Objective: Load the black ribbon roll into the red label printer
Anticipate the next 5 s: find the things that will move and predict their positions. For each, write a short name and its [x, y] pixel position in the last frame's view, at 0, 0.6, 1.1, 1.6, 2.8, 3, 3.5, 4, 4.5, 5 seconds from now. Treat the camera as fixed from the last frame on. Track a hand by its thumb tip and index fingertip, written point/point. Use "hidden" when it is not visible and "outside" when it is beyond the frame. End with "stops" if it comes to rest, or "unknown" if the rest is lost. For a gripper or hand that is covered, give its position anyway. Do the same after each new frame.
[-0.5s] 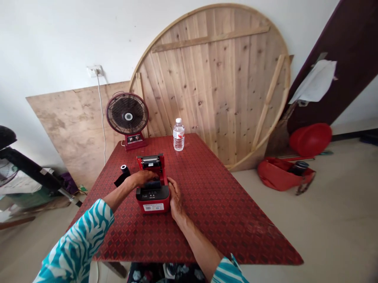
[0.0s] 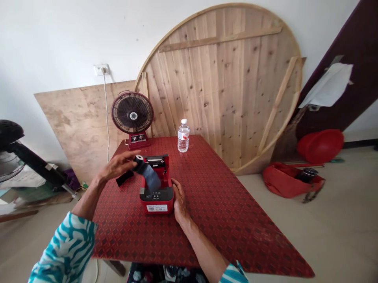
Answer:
red label printer: [157, 189] [160, 191] [166, 190] [167, 187] [157, 191] [156, 190] [156, 190] [157, 189] [157, 187] [157, 184]
black ribbon roll: [125, 176] [125, 176] [125, 176] [128, 173] [151, 179] [155, 180] [157, 183] [156, 184] [158, 185] [156, 182]
left hand: [138, 165]/[142, 155] [143, 164]/[143, 160] [130, 164]/[132, 158] [130, 176]/[133, 166] [153, 183]/[155, 175] [157, 183]/[158, 176] [155, 184]/[163, 181] [158, 186]/[163, 185] [153, 189]/[155, 191] [151, 205]/[156, 202]
right hand: [174, 185]/[170, 180] [176, 186]/[173, 182] [177, 186]/[176, 181] [177, 187]/[177, 182] [173, 186]/[171, 181] [173, 185]/[170, 181] [173, 185]/[169, 180] [173, 185]/[170, 180] [173, 185]/[170, 180] [172, 160]/[169, 156]

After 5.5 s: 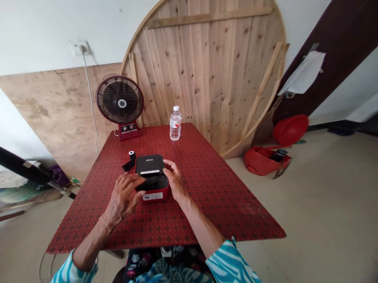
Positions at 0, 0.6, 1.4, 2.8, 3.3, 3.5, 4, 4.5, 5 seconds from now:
black ribbon roll: [132, 156] [132, 156] [132, 156] [132, 156] [132, 156] [132, 156] [122, 149] [150, 169] [149, 168]
black ribbon roll: [151, 171] [151, 171] [151, 171] [125, 154] [122, 164] stops
left hand: [142, 191]/[145, 181] [130, 179]/[135, 175] [137, 179]/[138, 168] [123, 157]/[123, 145] [123, 161]/[122, 158] [128, 156]/[127, 153] [124, 152]/[122, 150] [148, 173]/[153, 167] [150, 173]/[155, 172]

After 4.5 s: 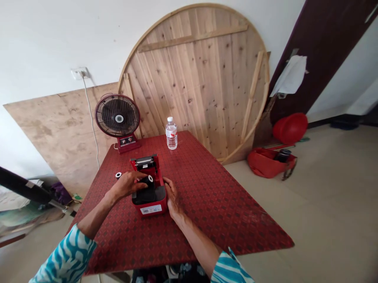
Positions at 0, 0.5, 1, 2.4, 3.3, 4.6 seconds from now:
left hand: [146, 185]/[150, 178] [149, 185]/[153, 183] [145, 188]/[148, 189] [138, 200]/[139, 190] [136, 194]/[137, 184] [149, 182]/[154, 181]

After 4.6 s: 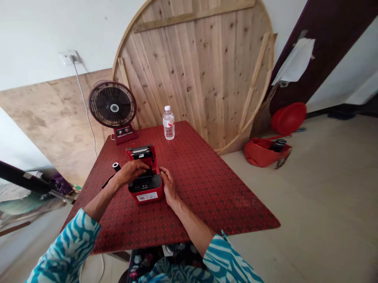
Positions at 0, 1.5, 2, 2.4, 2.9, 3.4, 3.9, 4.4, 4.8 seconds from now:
black ribbon roll: [144, 173] [114, 155] [125, 163] stops
black ribbon roll: [117, 167] [117, 167] [117, 167] [116, 168] [122, 169] [147, 171] [145, 172] stops
left hand: [146, 171]/[151, 171] [115, 157]/[115, 152] [124, 160]/[123, 155] [119, 170]/[118, 164] [121, 173]/[125, 163] [144, 174]/[150, 168] [146, 175]/[150, 175] [143, 188]/[143, 175] [143, 187]/[146, 187]

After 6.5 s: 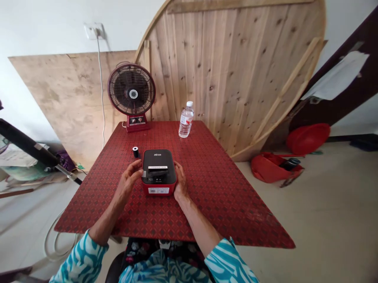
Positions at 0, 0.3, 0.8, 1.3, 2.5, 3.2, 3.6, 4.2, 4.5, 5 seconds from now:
black ribbon roll: [136, 152] [136, 152] [136, 152] [136, 152] [136, 152] [136, 152] [136, 151] [157, 163] [157, 164] [159, 167]
black ribbon roll: [158, 166] [158, 166] [158, 166] [158, 166] [158, 164] [125, 160] stops
left hand: [141, 171]/[141, 161] [144, 172]/[144, 160] [144, 173]/[144, 160] [145, 174]/[145, 161] [154, 167]/[160, 158] [127, 152]/[127, 149] [137, 154]/[136, 152] [158, 168]/[159, 162] [152, 165]/[161, 164] [159, 159]/[161, 163]

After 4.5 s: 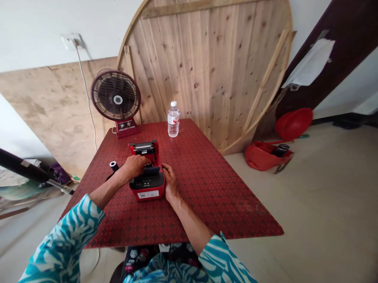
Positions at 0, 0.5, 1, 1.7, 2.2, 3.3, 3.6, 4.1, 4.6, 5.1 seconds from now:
left hand: [141, 169]/[151, 167] [145, 163]/[149, 166] [144, 183]/[146, 183] [142, 193]/[145, 184] [131, 183]/[137, 175] [132, 179]/[133, 170] [133, 179]/[135, 168] [135, 171]/[136, 166] [147, 168]/[151, 167] [144, 169]/[151, 162]

